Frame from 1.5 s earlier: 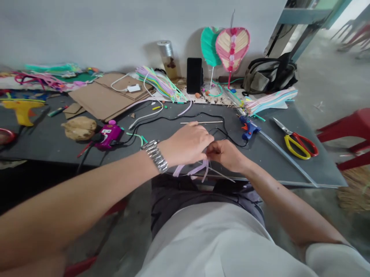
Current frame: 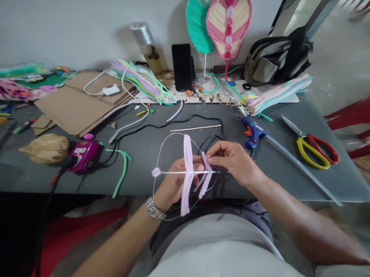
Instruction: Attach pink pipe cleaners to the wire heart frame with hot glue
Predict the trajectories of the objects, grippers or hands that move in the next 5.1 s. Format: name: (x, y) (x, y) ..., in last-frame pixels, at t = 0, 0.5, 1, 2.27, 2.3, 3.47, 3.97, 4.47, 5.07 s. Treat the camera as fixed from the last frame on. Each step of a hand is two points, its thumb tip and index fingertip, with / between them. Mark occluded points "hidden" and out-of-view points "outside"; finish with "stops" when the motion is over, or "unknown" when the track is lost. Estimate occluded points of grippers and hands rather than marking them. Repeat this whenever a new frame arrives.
wire heart frame with pink pipe cleaners: (188, 172) (191, 180) (190, 179) (186, 183) (186, 183) (184, 182) (181, 180) (181, 180) (186, 190)
left hand: (208, 168)/(208, 163) (211, 169)/(210, 169) (210, 165)/(206, 168) (202, 163)/(201, 172) (202, 163)/(201, 173) (202, 164)/(202, 176) (200, 163)/(199, 172) (198, 163)/(197, 171) (199, 171)/(200, 173)
right hand: (205, 161)/(209, 158) (204, 164)/(204, 162) (203, 161)/(203, 162) (200, 164)/(201, 166) (200, 164)/(201, 166) (200, 163)/(200, 167) (203, 163)/(196, 169) (201, 167)/(199, 173) (204, 177)/(209, 178)

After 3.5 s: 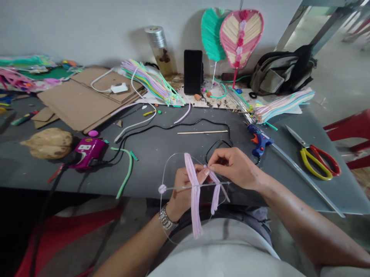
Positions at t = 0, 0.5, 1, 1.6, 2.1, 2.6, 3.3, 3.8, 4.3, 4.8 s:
wire heart frame with pink pipe cleaners: (194, 186) (192, 185) (191, 184) (197, 194) (209, 196) (213, 199) (215, 202) (216, 203) (218, 202) (216, 195)
left hand: (214, 169)/(212, 181) (212, 168)/(209, 177) (209, 168)/(206, 176) (210, 176)/(210, 178) (211, 169)/(209, 174) (218, 177)/(212, 182) (218, 180)/(216, 184) (219, 179)/(212, 187) (222, 180)/(215, 185) (214, 175)/(212, 178)
right hand: (210, 168)/(210, 172) (214, 168)/(207, 174) (213, 172)/(209, 178) (216, 182)/(219, 183) (220, 177)/(226, 178) (220, 180)/(223, 179) (221, 183)/(224, 182) (220, 184)/(226, 183) (221, 182)/(227, 181) (230, 178)/(225, 180)

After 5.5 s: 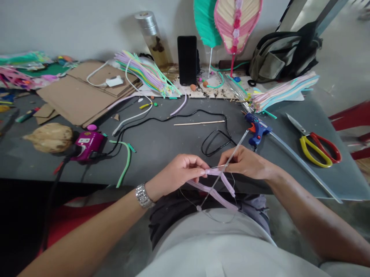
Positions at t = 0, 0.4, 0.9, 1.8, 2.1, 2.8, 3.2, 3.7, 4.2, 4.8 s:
wire heart frame with pink pipe cleaners: (211, 190) (213, 189) (210, 191) (211, 193) (211, 186) (221, 167) (221, 181) (223, 184) (220, 189) (211, 192)
left hand: (207, 173)/(209, 173) (206, 175)/(208, 175) (208, 173)/(206, 176) (209, 172)/(208, 177) (207, 167)/(206, 171) (210, 166)/(208, 167) (211, 170)/(209, 172) (210, 169)/(209, 171) (214, 166)/(210, 169) (209, 159)/(208, 163)
right hand: (216, 172)/(220, 173) (217, 170)/(222, 171) (214, 174)/(221, 174) (218, 167)/(222, 171) (234, 155)/(227, 150) (218, 182)/(205, 170) (227, 185)/(216, 177) (230, 148)/(228, 156) (233, 144)/(228, 150) (230, 154)/(224, 155)

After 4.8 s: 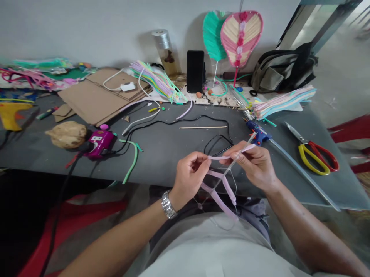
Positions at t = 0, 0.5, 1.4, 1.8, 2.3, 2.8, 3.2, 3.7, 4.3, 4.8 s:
wire heart frame with pink pipe cleaners: (213, 190) (210, 191) (214, 193) (218, 189) (219, 183) (219, 181) (218, 182) (216, 182) (211, 178) (216, 185)
left hand: (211, 160)/(210, 164) (210, 159)/(210, 167) (213, 165)/(215, 170) (210, 175)/(209, 172) (209, 169)/(208, 168) (209, 168)/(207, 168) (207, 169)/(207, 169) (205, 168)/(206, 168) (202, 166)/(202, 167) (205, 174)/(207, 176)
right hand: (231, 155)/(225, 157) (223, 152)/(221, 151) (215, 164)/(220, 166) (212, 167)/(216, 170) (212, 168)/(215, 168) (212, 168)/(214, 167) (213, 163)/(212, 167) (212, 167)/(213, 170) (235, 164)/(241, 155) (212, 177)/(212, 178)

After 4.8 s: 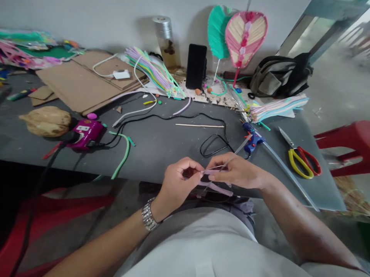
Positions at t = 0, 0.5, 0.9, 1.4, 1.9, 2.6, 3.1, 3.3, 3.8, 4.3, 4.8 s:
wire heart frame with pink pipe cleaners: (212, 185) (211, 184) (211, 184) (211, 183) (210, 185) (210, 184) (210, 185) (211, 186) (214, 190) (216, 192) (217, 195)
left hand: (202, 173)/(203, 175) (201, 173)/(203, 175) (201, 172)/(202, 175) (203, 171)/(202, 175) (203, 172)/(202, 174) (202, 173)/(203, 176) (200, 172)/(201, 177) (200, 174)/(203, 180) (205, 175)/(205, 178) (206, 178)/(205, 181) (210, 181)/(205, 185)

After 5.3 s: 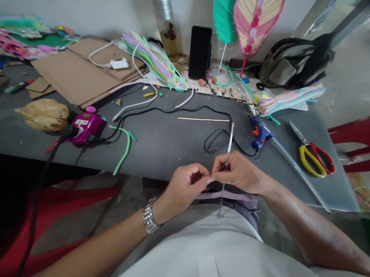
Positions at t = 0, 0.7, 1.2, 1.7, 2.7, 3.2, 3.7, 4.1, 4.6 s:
wire heart frame with pink pipe cleaners: (222, 194) (225, 197) (226, 196) (224, 193) (210, 173) (202, 173) (206, 171) stops
blue hot glue gun: (261, 132) (261, 132) (261, 132) (261, 132) (263, 132) (317, 140) (243, 156) (230, 163) (231, 164)
left hand: (212, 179)/(210, 183) (215, 181)/(211, 184) (217, 180)/(211, 185) (216, 180)/(211, 183) (199, 161)/(194, 164) (190, 160)/(188, 164) (194, 158)/(191, 162) stops
right hand: (214, 179)/(217, 180) (213, 179)/(217, 180) (214, 179)/(217, 181) (212, 178)/(215, 176) (262, 131)/(257, 138) (271, 152)/(272, 149) (236, 174)/(240, 191) (220, 175)/(225, 182) (221, 175)/(231, 187)

